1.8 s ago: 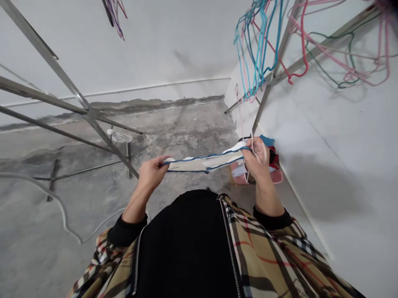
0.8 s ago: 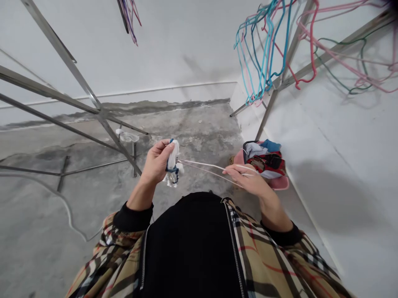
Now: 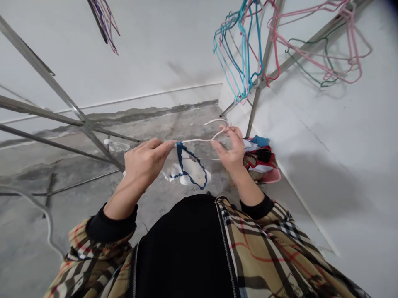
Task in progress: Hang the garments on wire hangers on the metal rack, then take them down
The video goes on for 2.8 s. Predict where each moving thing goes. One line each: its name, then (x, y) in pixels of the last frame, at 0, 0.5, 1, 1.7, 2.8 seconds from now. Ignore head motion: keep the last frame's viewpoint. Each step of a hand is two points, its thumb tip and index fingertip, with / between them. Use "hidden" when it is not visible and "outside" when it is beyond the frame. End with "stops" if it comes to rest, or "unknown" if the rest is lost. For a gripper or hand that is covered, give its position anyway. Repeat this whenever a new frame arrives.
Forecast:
white top with blue trim: (190, 170) (178, 163) (183, 164) (190, 153) (196, 155)
pale pinkish-white wire hanger: (206, 146) (216, 143) (204, 137) (181, 138) (183, 114)
left hand: (170, 148)/(175, 144) (164, 147)/(170, 139) (156, 145)/(159, 138) (142, 149)/(145, 143) (122, 143)/(118, 137)
right hand: (214, 142)/(214, 142) (195, 156)/(197, 159) (201, 153)/(202, 151) (228, 134)/(228, 131) (242, 133)/(239, 134)

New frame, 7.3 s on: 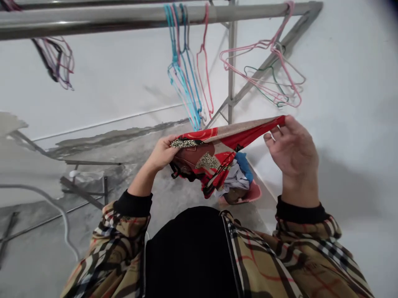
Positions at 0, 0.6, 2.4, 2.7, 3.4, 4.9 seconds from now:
red patterned top: (208, 156) (137, 201) (118, 213) (129, 205) (144, 186) (159, 197)
coral red wire hanger: (204, 73) (204, 73) hidden (233, 99) (216, 194) (186, 164)
left hand: (188, 144)/(191, 140) (163, 170)/(166, 167) (129, 181)/(127, 184) (128, 176)/(126, 178) (143, 164)/(143, 167) (140, 182)/(146, 174)
right hand: (292, 130)/(279, 122) (158, 172)/(157, 163) unknown

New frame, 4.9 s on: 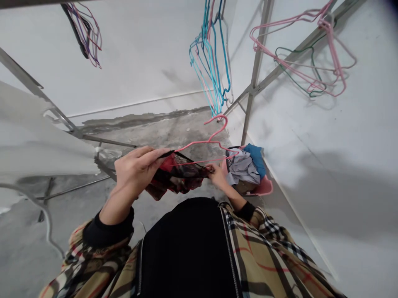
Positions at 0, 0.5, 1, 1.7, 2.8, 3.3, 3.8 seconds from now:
red patterned top: (177, 174) (182, 174) (182, 174) (186, 177) (73, 156) (48, 144) (121, 149)
coral red wire hanger: (205, 147) (186, 151) (182, 153) (175, 149) outside outside hidden
left hand: (164, 156)/(169, 150) (149, 161)/(153, 156) (146, 164)/(149, 160) (146, 152)/(148, 148) (2, 137)/(22, 132) outside (171, 134)/(167, 127)
right hand: (206, 174)/(204, 168) (223, 163)/(220, 161) (232, 157)/(228, 153) (224, 162)/(223, 170) (193, 171)/(191, 162) (212, 176)/(211, 171) (237, 186)/(237, 184)

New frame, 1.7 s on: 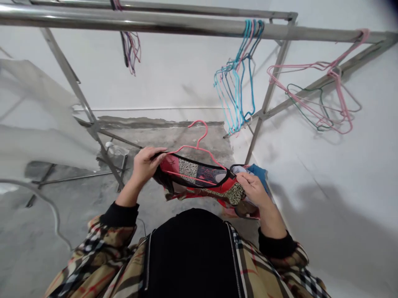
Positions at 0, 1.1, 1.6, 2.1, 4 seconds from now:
red patterned top: (202, 184) (75, 149) (67, 127) (61, 127) (61, 127)
coral red wire hanger: (196, 156) outside outside hidden hidden
light grey shirt: (239, 171) (239, 171) (239, 171) (239, 171) (301, 162)
left hand: (165, 154)/(166, 151) (63, 121)/(76, 120) (27, 109)/(39, 109) (188, 142)/(185, 135) (263, 178)/(253, 161)
right hand: (236, 176)/(233, 185) (202, 181)/(201, 172) (217, 190)/(216, 184) (239, 204)/(239, 202) unknown

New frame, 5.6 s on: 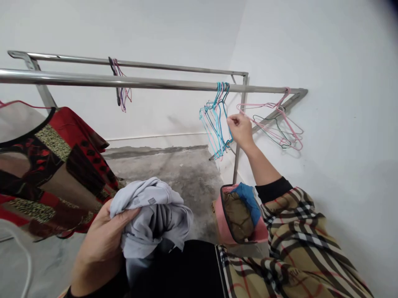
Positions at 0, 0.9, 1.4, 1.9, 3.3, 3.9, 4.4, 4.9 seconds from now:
light grey shirt: (152, 219) (165, 202) (165, 197) (167, 189) (179, 205) (176, 208) (174, 207) (175, 211)
turquoise wire hanger: (215, 124) (209, 123) (224, 129) (225, 189) (220, 188) (207, 178) (178, 185) (178, 190)
left hand: (146, 204)/(142, 189) (164, 184)/(163, 183) (165, 180)/(163, 177) (170, 179)/(164, 177) (182, 194)/(180, 196) (174, 189)/(169, 194) (152, 201)/(144, 209) (155, 212)/(154, 212)
right hand: (228, 119)/(226, 120) (222, 128)/(220, 127) (229, 150)/(225, 144) (237, 191)/(229, 192) (206, 188)/(204, 193) unknown

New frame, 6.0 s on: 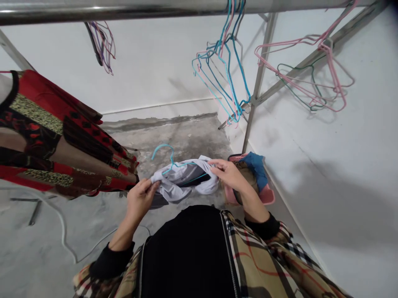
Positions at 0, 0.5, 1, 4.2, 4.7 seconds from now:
light grey shirt: (185, 179) (178, 172) (182, 181) (153, 141) (153, 141)
turquoise wire hanger: (175, 166) (167, 153) (166, 151) hidden hidden
khaki garment: (247, 175) (247, 175) (247, 175) (259, 158) (261, 151)
left hand: (157, 184)/(157, 189) (144, 165)/(145, 169) (146, 156)/(146, 152) unknown
right hand: (213, 166)/(210, 162) (213, 162)/(213, 166) (188, 169)/(199, 174) (279, 162)/(265, 163) (296, 138)/(287, 130)

